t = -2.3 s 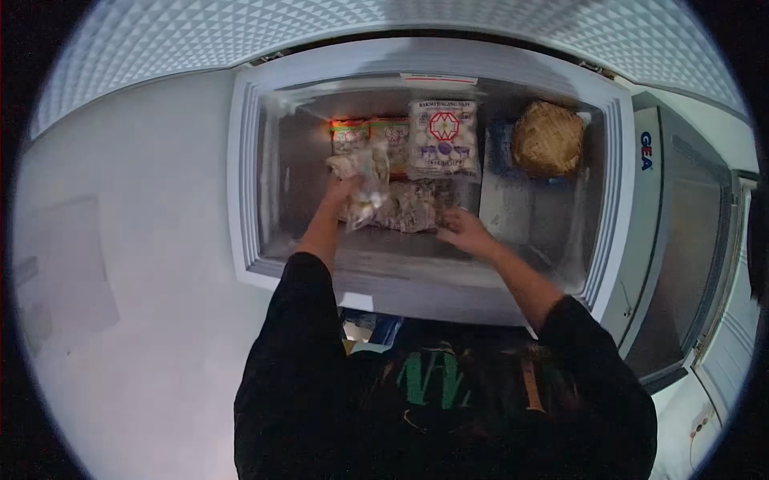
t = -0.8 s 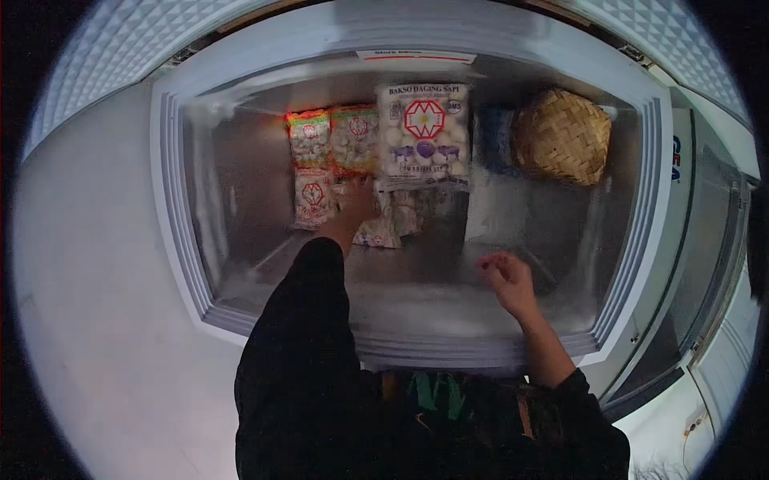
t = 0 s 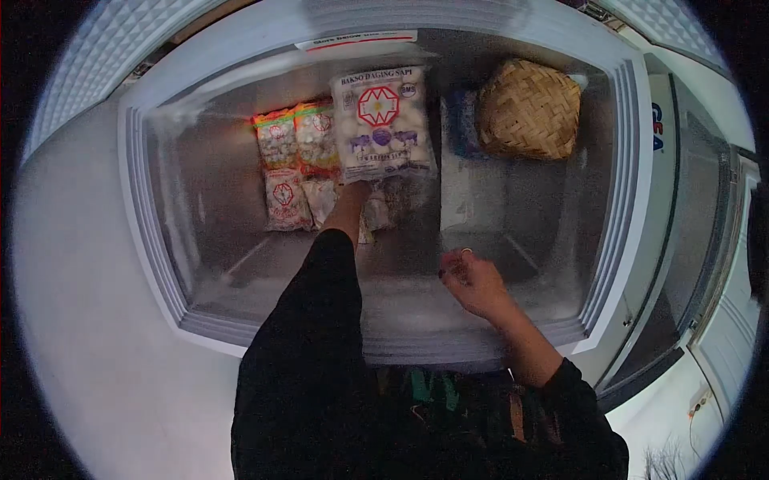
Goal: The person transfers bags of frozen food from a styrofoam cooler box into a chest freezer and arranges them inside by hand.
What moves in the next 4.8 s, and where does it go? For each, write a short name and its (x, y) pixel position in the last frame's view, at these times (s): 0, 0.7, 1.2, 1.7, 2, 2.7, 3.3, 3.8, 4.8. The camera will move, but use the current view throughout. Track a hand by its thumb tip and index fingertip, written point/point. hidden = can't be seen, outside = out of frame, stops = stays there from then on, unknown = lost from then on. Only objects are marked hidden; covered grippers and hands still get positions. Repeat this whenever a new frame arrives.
clear meatball bag with white and purple print: (335, 208) (337, 208) (329, 208) (331, 206) (328, 210) (319, 211) (319, 211) hidden hidden
clear bag of greyish meatballs: (380, 206) (365, 201) (367, 205) (377, 209) (375, 214) (382, 207) (382, 207) (382, 207) hidden
left hand: (375, 185)/(366, 173) (353, 201)/(339, 171) (344, 208)/(334, 172) (347, 202)/(330, 170) (326, 212)/(304, 195) (278, 213)/(274, 198) (383, 401)/(382, 340) outside (322, 475)/(321, 471)
right hand: (450, 272)/(450, 262) (361, 214)/(357, 193) (372, 202)/(377, 185) (388, 193)/(408, 177) (387, 209)/(404, 196) (394, 238)/(402, 224) (554, 325)/(542, 267) (568, 357)/(559, 361) outside

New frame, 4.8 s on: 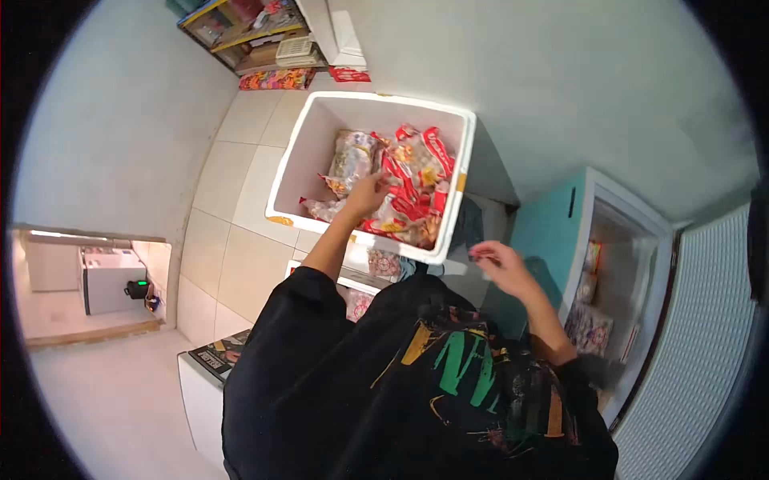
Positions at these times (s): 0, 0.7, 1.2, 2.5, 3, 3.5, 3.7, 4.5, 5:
white meatball bag with bowl picture: (353, 161) (353, 161) (360, 158) (370, 155) (383, 170) (382, 179) (384, 176) (381, 182) (382, 183)
left hand: (391, 188)/(388, 185) (347, 166)/(334, 175) (359, 170)/(343, 177) (347, 142)/(336, 131) (370, 164)/(361, 155) (375, 166)/(371, 164) (377, 164)/(375, 164) (371, 167)/(364, 167) (365, 168)/(362, 170)
right hand: (480, 262)/(476, 252) (394, 200)/(395, 194) (394, 197)/(396, 192) (378, 153)/(390, 137) (395, 170)/(410, 164) (394, 176)/(409, 180) (395, 179)/(414, 181) (390, 177)/(406, 177) (390, 183)/(396, 179)

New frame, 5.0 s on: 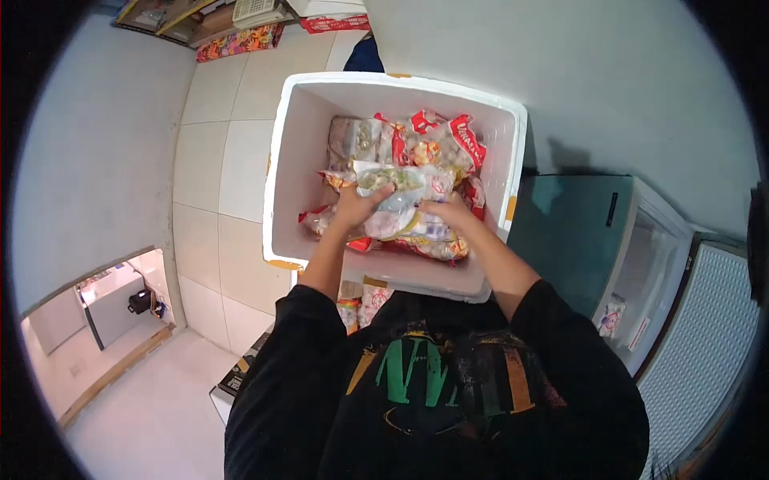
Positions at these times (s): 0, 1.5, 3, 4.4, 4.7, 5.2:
white meatball bag with bowl picture: (404, 198) (598, 278) (518, 256) (588, 340) hidden hidden
left hand: (384, 188)/(376, 183) (619, 275)/(622, 259) (517, 262)/(528, 274) (599, 369)/(605, 361) (588, 356)/(592, 364) (547, 327)/(549, 331)
right hand: (418, 205)/(422, 191) (577, 332)/(577, 328) (545, 336)/(544, 335) (583, 404)/(586, 382) (581, 378)/(580, 365) (612, 369)/(612, 377)

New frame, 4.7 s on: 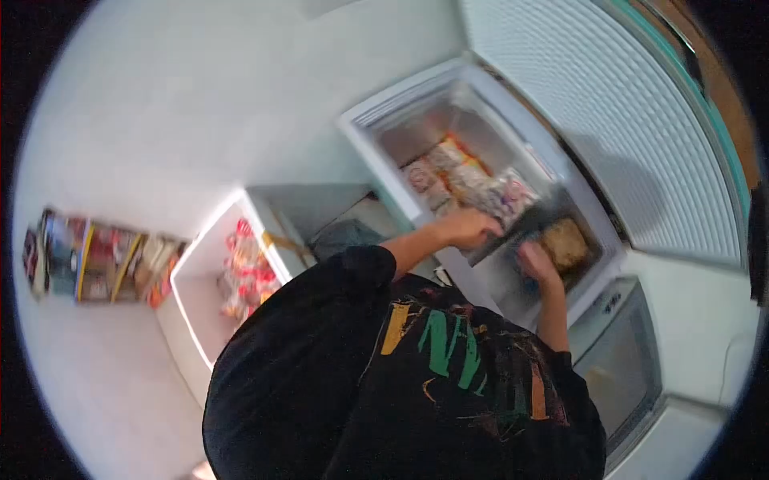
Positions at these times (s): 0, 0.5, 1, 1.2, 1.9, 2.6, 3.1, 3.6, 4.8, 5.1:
white meatball bag with bowl picture: hidden (238, 283) (238, 283) (238, 283) (238, 283) (243, 283) (233, 285) (206, 300) (231, 283) (222, 281)
left hand: (481, 233)/(497, 233) (341, 267)/(346, 267) (225, 297)/(224, 296) (243, 292)/(242, 294) (252, 290)/(250, 297) (244, 300)/(248, 306) (231, 292)/(236, 294) (200, 308)/(202, 307) (222, 305)/(217, 308) (221, 287)/(231, 281)
right hand: (527, 252)/(519, 245) (519, 210)/(523, 214) (280, 287)/(278, 288) (265, 291)/(263, 293) (279, 286)/(273, 285) (273, 285)/(270, 281) (279, 283)/(275, 280) (239, 277)/(238, 249) (244, 277)/(255, 267) (229, 277)/(236, 274)

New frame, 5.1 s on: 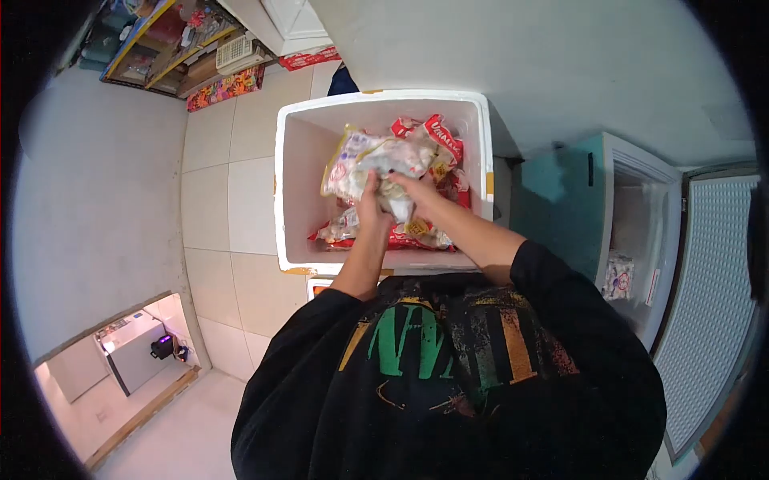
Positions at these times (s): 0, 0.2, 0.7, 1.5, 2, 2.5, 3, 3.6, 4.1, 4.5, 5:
white meatball bag with bowl picture: (377, 170) (373, 188) (368, 193) (630, 250) (564, 236) (572, 247) (583, 252) (596, 263) (596, 263) hidden hidden
left hand: (369, 175)/(378, 173) (364, 186)/(368, 186) (363, 194)/(360, 191) (629, 249)/(629, 235) (567, 226)/(567, 219) (579, 242)/(584, 228) (576, 265)/(597, 247) (660, 309)/(660, 310) (605, 313)/(606, 305) (440, 232)/(436, 229) (391, 176)/(387, 171)
right hand: (391, 175)/(394, 173) (392, 195)/(397, 203) (445, 194)/(445, 197) (608, 327)/(610, 323) (600, 338)/(603, 335) (598, 333)/(600, 331) (598, 332)/(599, 330) (630, 363)/(632, 348) (620, 314)/(621, 303) (536, 255)/(532, 245) (430, 225)/(421, 214)

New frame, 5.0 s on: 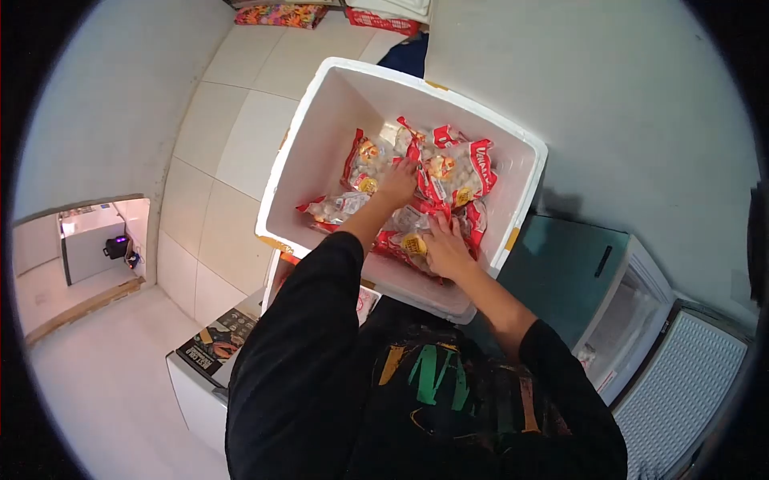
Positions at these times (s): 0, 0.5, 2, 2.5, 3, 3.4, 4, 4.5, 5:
yellow-edged meatball bag with bowl picture: hidden hidden (387, 152) (386, 203) (419, 209) (417, 200) (439, 199) (415, 194) (401, 197)
left hand: (412, 181)/(410, 173) (400, 182)/(395, 178) (387, 157)/(369, 146) (359, 185)/(359, 180) (420, 227)/(408, 200) (413, 215)/(394, 188) (391, 221)/(388, 209) (413, 215)/(416, 209) (395, 212)/(380, 190)
right hand: (431, 252)/(427, 236) (428, 241)/(429, 222) (430, 248)/(432, 224) (427, 225)/(441, 194) (432, 220)/(443, 200) (427, 212)/(448, 199) (445, 203)/(437, 198) (418, 204)/(416, 206) (463, 228)/(459, 224)

